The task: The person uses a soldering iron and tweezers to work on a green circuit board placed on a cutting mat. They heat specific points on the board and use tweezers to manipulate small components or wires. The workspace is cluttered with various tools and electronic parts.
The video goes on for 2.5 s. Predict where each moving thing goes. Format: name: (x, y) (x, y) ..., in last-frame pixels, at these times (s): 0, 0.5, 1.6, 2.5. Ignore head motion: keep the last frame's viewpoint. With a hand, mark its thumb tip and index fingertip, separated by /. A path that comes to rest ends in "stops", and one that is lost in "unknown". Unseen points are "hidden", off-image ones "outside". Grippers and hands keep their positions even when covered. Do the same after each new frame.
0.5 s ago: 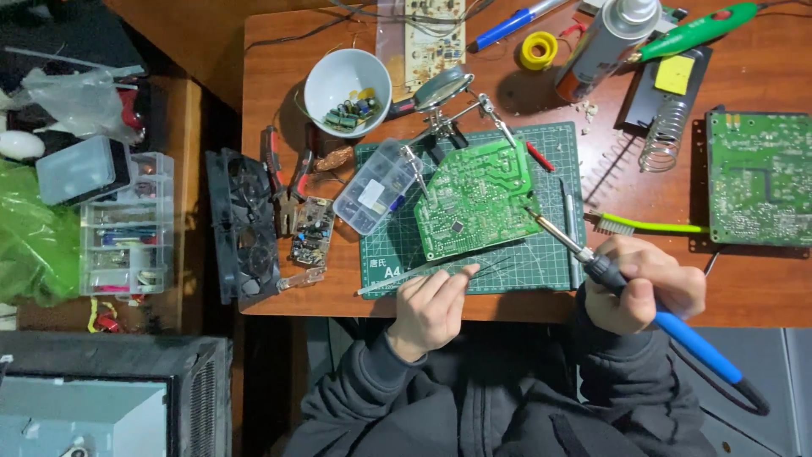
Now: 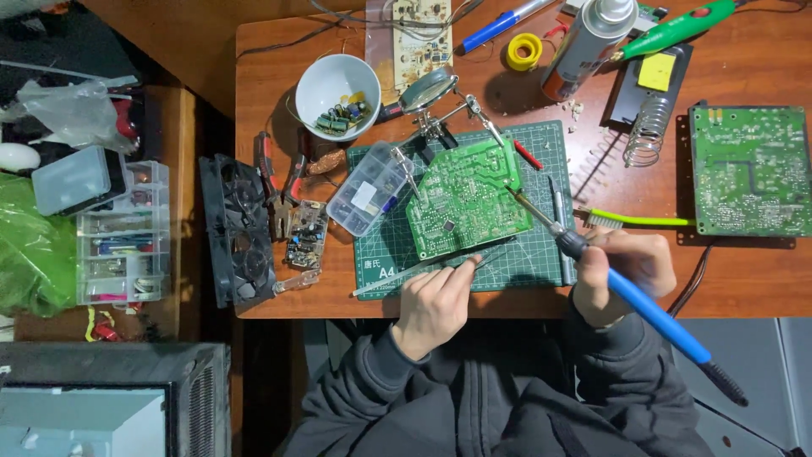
blue-handled soldering iron: (618, 282) (630, 300) (627, 281) (633, 258)
thin black tweezers: (488, 258) (477, 264) (478, 285) (494, 273)
left hand: (472, 270)/(477, 256) (464, 274)/(467, 262) (471, 297)/(475, 286) (471, 286)/(484, 272)
right hand: (590, 246)/(599, 251) (584, 244)/(605, 248) (605, 239)/(612, 242) (617, 213)/(625, 222)

